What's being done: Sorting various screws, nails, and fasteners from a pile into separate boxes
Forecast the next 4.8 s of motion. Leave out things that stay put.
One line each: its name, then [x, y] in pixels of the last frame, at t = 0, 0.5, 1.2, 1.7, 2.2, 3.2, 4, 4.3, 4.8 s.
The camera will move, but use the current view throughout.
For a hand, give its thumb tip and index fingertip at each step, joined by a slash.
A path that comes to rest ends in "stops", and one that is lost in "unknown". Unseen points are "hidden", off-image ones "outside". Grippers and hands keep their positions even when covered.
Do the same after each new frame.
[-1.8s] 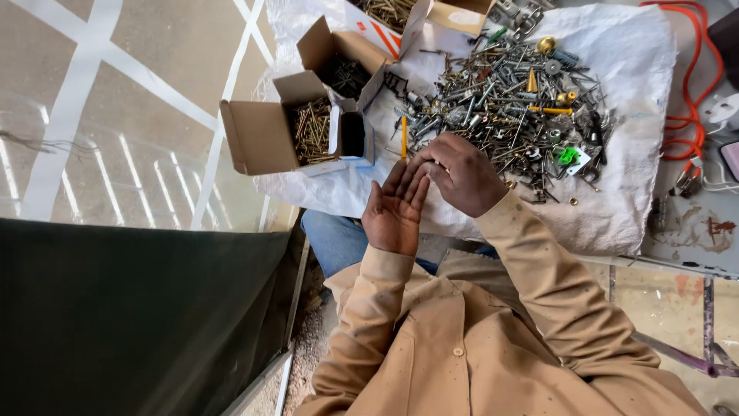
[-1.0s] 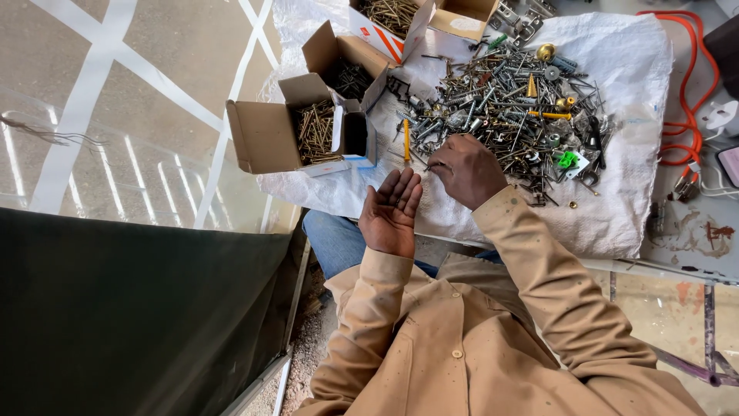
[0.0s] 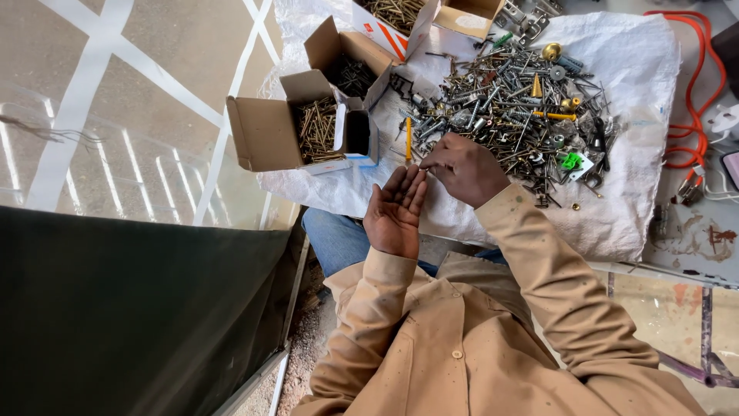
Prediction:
handful of small black screws: [400, 195] [401, 196] [401, 196] [407, 197] [406, 198] [433, 192] [450, 190] stops
left hand: [375, 184]/[403, 169] [375, 185]/[403, 170] [377, 183]/[405, 171] [407, 191]/[408, 171] [404, 189]/[408, 172] [422, 169]/[442, 171] [439, 167]/[461, 173] stops
right hand: [431, 167]/[422, 164] [432, 173]/[437, 166] [433, 155]/[426, 153] [447, 174]/[448, 168] [453, 152]/[454, 150] [464, 210]/[463, 194] [555, 168]/[551, 161] [522, 169]/[518, 161] [508, 175]/[511, 165]

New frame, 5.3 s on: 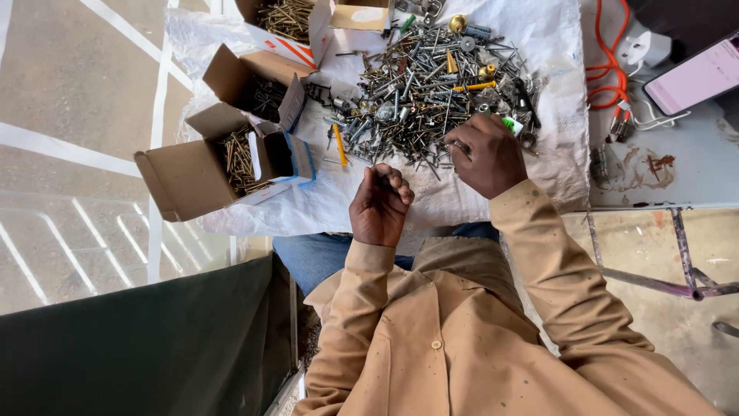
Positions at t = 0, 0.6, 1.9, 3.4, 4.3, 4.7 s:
left hand: [367, 172]/[388, 169] [369, 171]/[389, 168] [374, 163]/[399, 150] stops
right hand: [451, 149]/[450, 140] [442, 153]/[440, 141] [409, 159]/[407, 155] [450, 146]/[451, 139] [428, 147]/[425, 148] [399, 158]/[399, 155]

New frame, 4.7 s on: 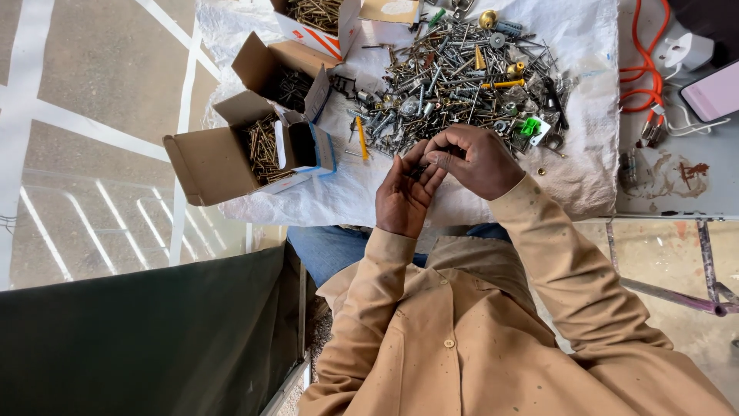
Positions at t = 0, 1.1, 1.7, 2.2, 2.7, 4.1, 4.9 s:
right hand: [425, 151]/[425, 149] [509, 134]/[508, 126] [481, 156]/[483, 143] [481, 153]/[486, 149] [434, 154]/[432, 151] [468, 151]/[472, 146] [469, 142]/[477, 139]

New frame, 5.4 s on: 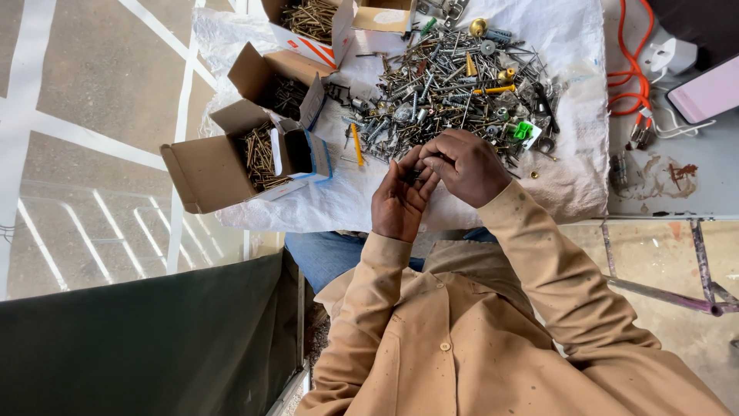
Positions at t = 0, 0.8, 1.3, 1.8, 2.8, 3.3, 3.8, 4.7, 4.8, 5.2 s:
right hand: [426, 156]/[423, 155] [460, 174]/[466, 161] [487, 142]/[488, 135] [463, 174]/[469, 171] [433, 155]/[425, 154] [452, 169]/[454, 154] [456, 150]/[458, 148] [432, 154]/[423, 150] [449, 144]/[442, 140] [459, 163]/[460, 153]

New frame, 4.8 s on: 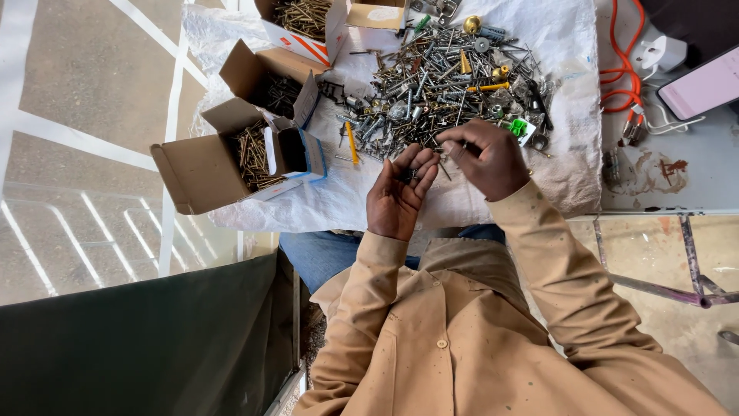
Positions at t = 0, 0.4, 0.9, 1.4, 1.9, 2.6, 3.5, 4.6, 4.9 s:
handful of small black screws: [406, 174] [406, 178] [409, 177] [408, 177] [407, 173] [411, 172] [410, 173] [357, 207] [317, 174]
left hand: [386, 158]/[417, 146] [387, 162]/[413, 159] [388, 160]/[414, 156] [387, 161]/[415, 155] [386, 160]/[415, 148] [390, 159]/[419, 146] [388, 159]/[417, 146] [338, 177]/[362, 187] [286, 148]/[319, 155]
right hand: [445, 141]/[438, 138] [455, 160]/[455, 150] [458, 148]/[457, 143] [454, 148]/[457, 147] [442, 148]/[437, 145] [452, 150]/[458, 154] [464, 168]/[465, 157] [411, 170]/[413, 170] [383, 141]/[353, 153]

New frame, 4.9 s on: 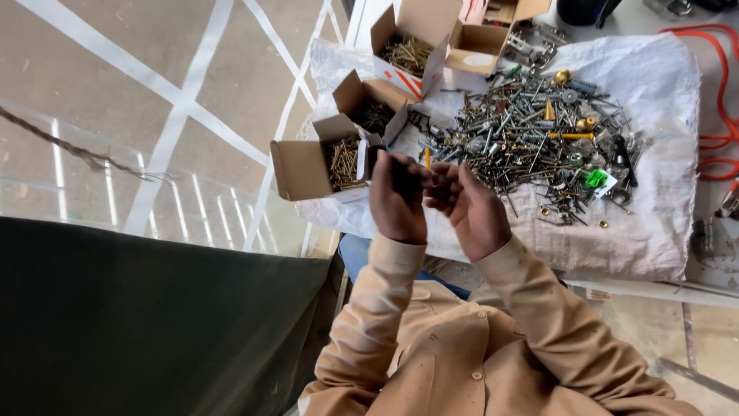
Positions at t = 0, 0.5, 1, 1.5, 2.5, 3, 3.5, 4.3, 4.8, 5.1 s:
handful of small black screws: [402, 179] [407, 166] [411, 154] [392, 146] hidden hidden hidden hidden hidden hidden
left hand: [382, 154]/[408, 164] [478, 181]/[490, 163] [359, 153]/[354, 155] [367, 154]/[359, 153] [375, 154]/[369, 147] [378, 147]/[362, 136] [452, 173]/[445, 166] [463, 178]/[459, 174] [470, 182]/[465, 184] [424, 161]/[421, 162]
right hand: [464, 162]/[435, 169] [456, 163]/[450, 174] [419, 123]/[393, 131] [392, 116]/[372, 128] [404, 121]/[378, 122] [490, 114]/[435, 115] [518, 128]/[442, 119] [526, 141]/[453, 134] [530, 147]/[458, 138] [535, 148]/[466, 135]

